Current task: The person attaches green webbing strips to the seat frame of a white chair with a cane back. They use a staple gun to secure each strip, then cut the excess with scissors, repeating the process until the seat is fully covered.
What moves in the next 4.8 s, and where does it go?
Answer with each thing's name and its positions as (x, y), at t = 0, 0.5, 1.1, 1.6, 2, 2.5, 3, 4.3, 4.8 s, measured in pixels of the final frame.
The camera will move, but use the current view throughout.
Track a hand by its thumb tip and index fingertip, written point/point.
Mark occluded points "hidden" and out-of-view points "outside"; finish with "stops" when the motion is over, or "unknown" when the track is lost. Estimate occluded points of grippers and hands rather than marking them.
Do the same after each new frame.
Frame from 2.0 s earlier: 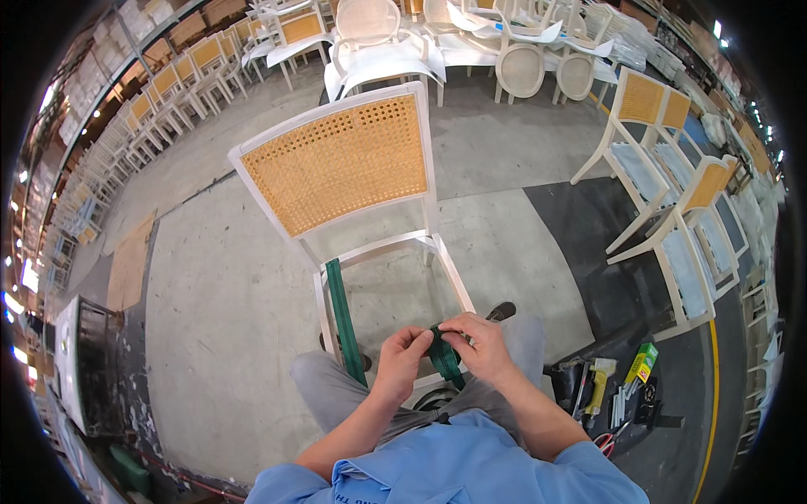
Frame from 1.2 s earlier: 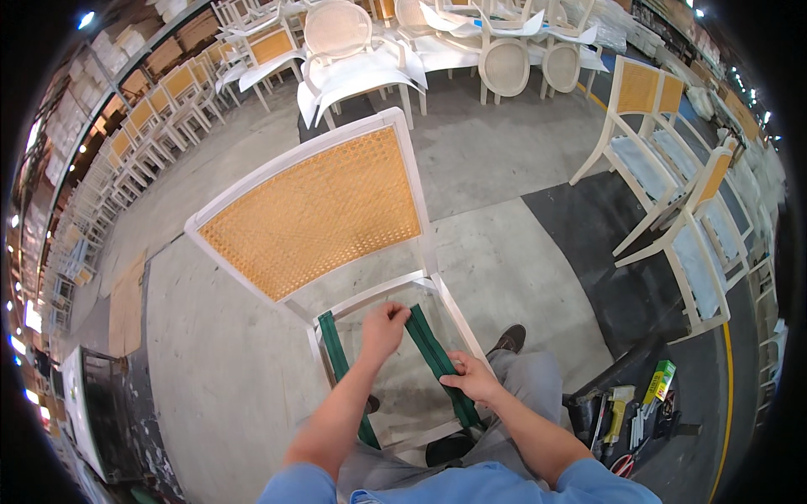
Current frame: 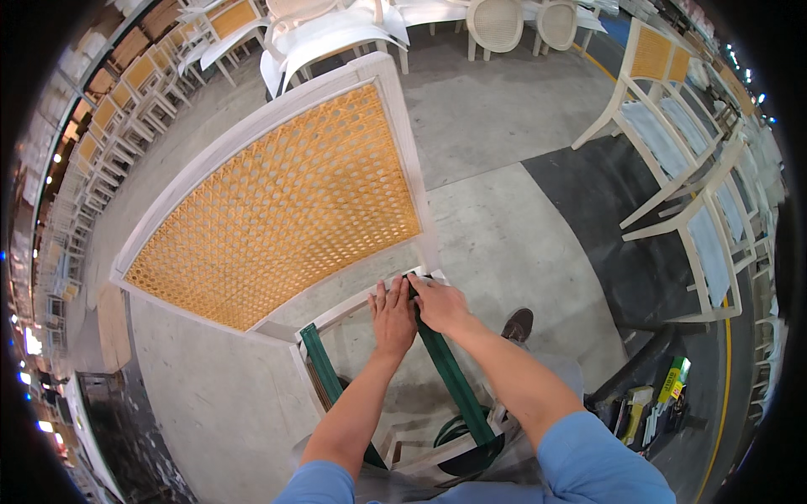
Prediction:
green webbing strip: (451, 368) (443, 364) (455, 361) (459, 357) (459, 359) (454, 358) (462, 352) (457, 345) (444, 356)
yellow pneumatic staple gun: (634, 412) (638, 403) (642, 390) (461, 307) (438, 288) (434, 290) (433, 291) (532, 331) (660, 411)
left hand: (411, 301)/(405, 277) (407, 298)/(401, 274) (417, 299)/(410, 274) (425, 296)/(416, 270) (421, 297)/(417, 271) (417, 296)/(413, 273) (431, 302)/(430, 303) (475, 370)/(485, 368) (482, 435)/(488, 438)
right hand: (416, 299)/(412, 274) (638, 381)/(640, 381) (633, 404)/(645, 376) (444, 292)/(451, 293) (416, 270)/(426, 273) (412, 274)/(422, 279) (412, 276)/(421, 281) (512, 304)/(516, 295) (666, 384)/(657, 389)

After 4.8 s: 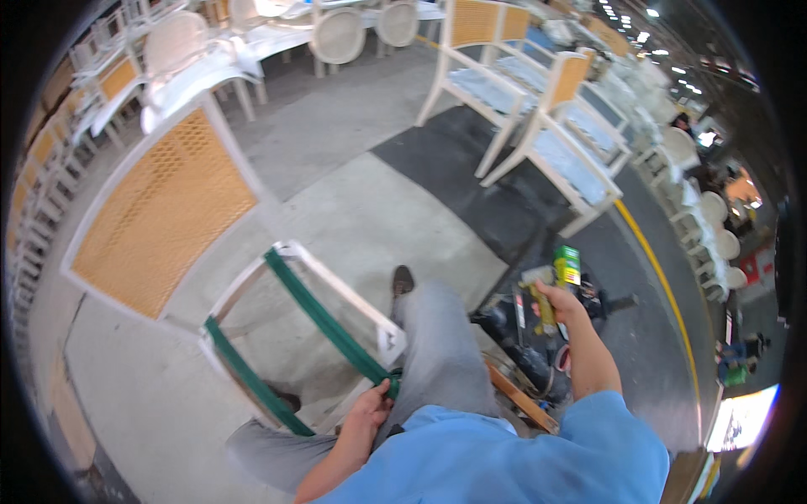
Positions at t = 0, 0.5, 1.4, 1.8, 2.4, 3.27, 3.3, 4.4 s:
green webbing strip: (325, 323) (314, 306) (298, 285) (292, 291) (292, 287) (282, 315) (281, 315) (278, 325)
left hand: (386, 378)/(394, 379) (367, 348)/(373, 345) (357, 328)/(337, 326) (358, 330)/(337, 340) (361, 327)/(336, 335) (361, 343)/(346, 344) (361, 345)/(347, 345) (350, 338)/(360, 341)
right hand: (532, 280)/(530, 288) (535, 273)/(541, 266) (360, 333)/(366, 332) (355, 331)/(356, 328) (363, 317)/(357, 313) (352, 320)/(341, 322) stops

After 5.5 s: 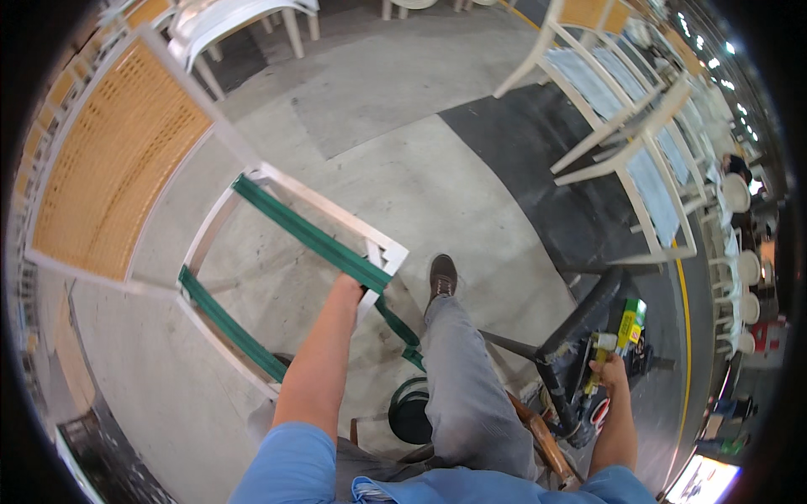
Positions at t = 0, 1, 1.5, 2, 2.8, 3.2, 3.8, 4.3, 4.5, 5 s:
green webbing strip: (310, 236) (325, 222) (329, 222) (329, 223) (327, 235) (300, 227) (302, 224) (300, 227) (309, 235) (337, 263)
yellow pneumatic staple gun: (600, 360) (423, 281) (417, 288) (461, 296) (508, 307) (425, 281) (411, 280) (426, 290) (553, 294) (599, 366)
left hand: (365, 240)/(379, 243) (391, 252)/(396, 249) (395, 251)/(399, 249) (400, 276)/(403, 288) (415, 303)/(422, 298) (349, 261)/(363, 259) (352, 259)/(367, 255) (354, 262)/(369, 266) (374, 296)/(373, 291) (385, 328)/(370, 318)
right hand: (589, 364)/(597, 355) (415, 301)/(411, 266) (408, 310)/(408, 275) (446, 312)/(450, 270) (496, 325)/(497, 285) (417, 297)/(416, 267) (405, 298)/(407, 272) (416, 300)/(419, 280) (540, 285)/(538, 271) (599, 345)/(591, 346)

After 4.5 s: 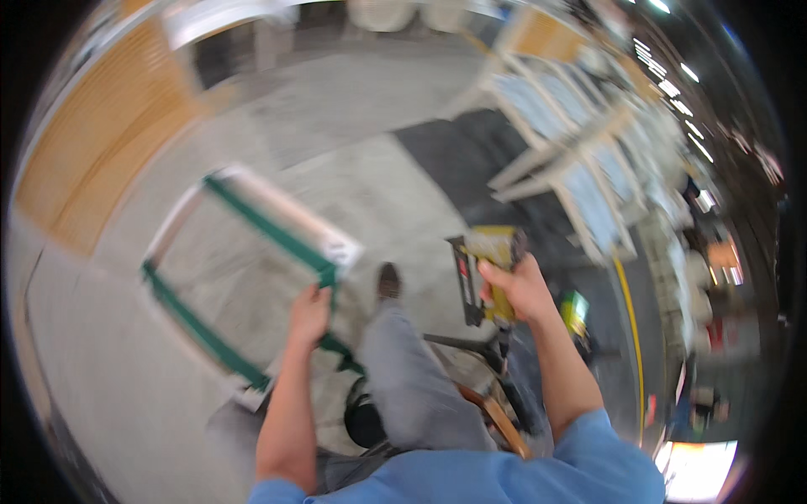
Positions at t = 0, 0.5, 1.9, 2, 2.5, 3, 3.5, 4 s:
green webbing strip: (269, 228) (293, 251) (325, 283) (332, 278) (332, 271) (345, 284) stops
long green webbing strip: hidden hidden hidden hidden hidden (350, 375) (340, 383) (375, 373)
yellow pneumatic staple gun: (492, 271) (540, 352) (554, 365) stops
red-handled scissors: hidden hidden (491, 341) (445, 334) (405, 325) (435, 326) (576, 392) (562, 418)
left hand: (326, 289)/(324, 286) (337, 320)/(321, 311) (334, 327)/(345, 331) (337, 329)/(345, 334) (342, 330)/(349, 334) (313, 339)/(319, 336) (331, 374)/(323, 369) (359, 353)/(350, 342)
right hand: (480, 265)/(477, 256) (540, 334)/(532, 337) (481, 346)/(482, 320) (441, 333)/(431, 312) (408, 332)/(394, 322) (414, 331)/(405, 312) (563, 390)/(575, 380) (551, 351)/(558, 334)

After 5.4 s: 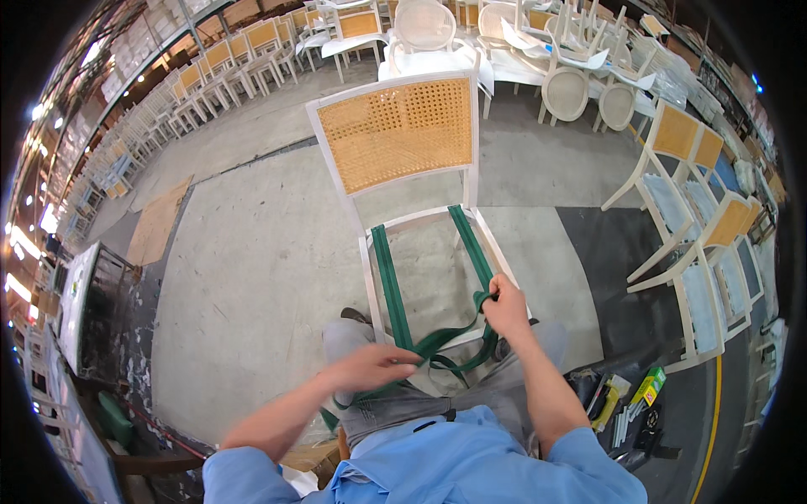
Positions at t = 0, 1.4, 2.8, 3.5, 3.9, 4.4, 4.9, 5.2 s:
long green webbing strip: (444, 338) (420, 316) (464, 310) (437, 278) (433, 270) (434, 277) (439, 286) (435, 288)
left hand: (412, 371)/(418, 358) (404, 288)/(415, 290) (455, 296)/(457, 300) (426, 253)/(423, 250) (410, 237)/(406, 226) (419, 246)/(412, 227) stops
right hand: (486, 296)/(493, 292) (466, 381)/(467, 374) (473, 296)/(471, 285) (436, 244)/(435, 241) (417, 223)/(418, 223) (415, 224)/(417, 223) (630, 351)/(632, 354) (604, 414)/(611, 411)

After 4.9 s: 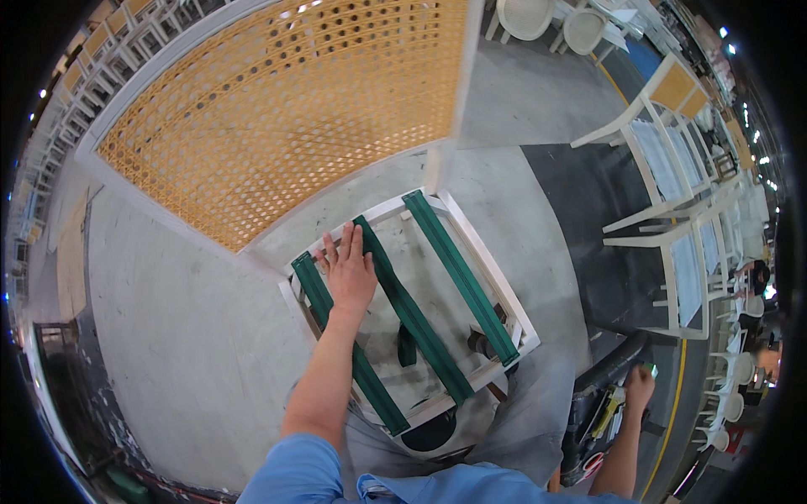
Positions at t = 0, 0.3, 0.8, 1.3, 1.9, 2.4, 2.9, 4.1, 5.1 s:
long green webbing strip: (411, 315) (406, 319) (411, 313) (409, 313) (407, 316) (413, 312) (414, 312) (420, 309) (393, 315)
yellow pneumatic staple gun: (608, 413) (605, 409) (629, 393) (413, 254) (380, 235) (374, 239) (369, 244) (677, 395) (605, 405)
left hand: (367, 255)/(357, 225) (362, 255)/(351, 225) (369, 255)/(358, 225) (371, 254)/(359, 226) (369, 253)/(357, 225) (373, 251)/(372, 256) (374, 254)/(372, 257) (410, 275)/(429, 283) (430, 372)/(444, 374)
right hand: (634, 366)/(634, 366) (598, 410)/(604, 403) (616, 400)/(627, 381) (398, 243)/(403, 239) (361, 227)/(372, 228) (356, 228)/(365, 230) (353, 235)/(362, 237) (669, 375)/(669, 372) (618, 395)/(622, 386)

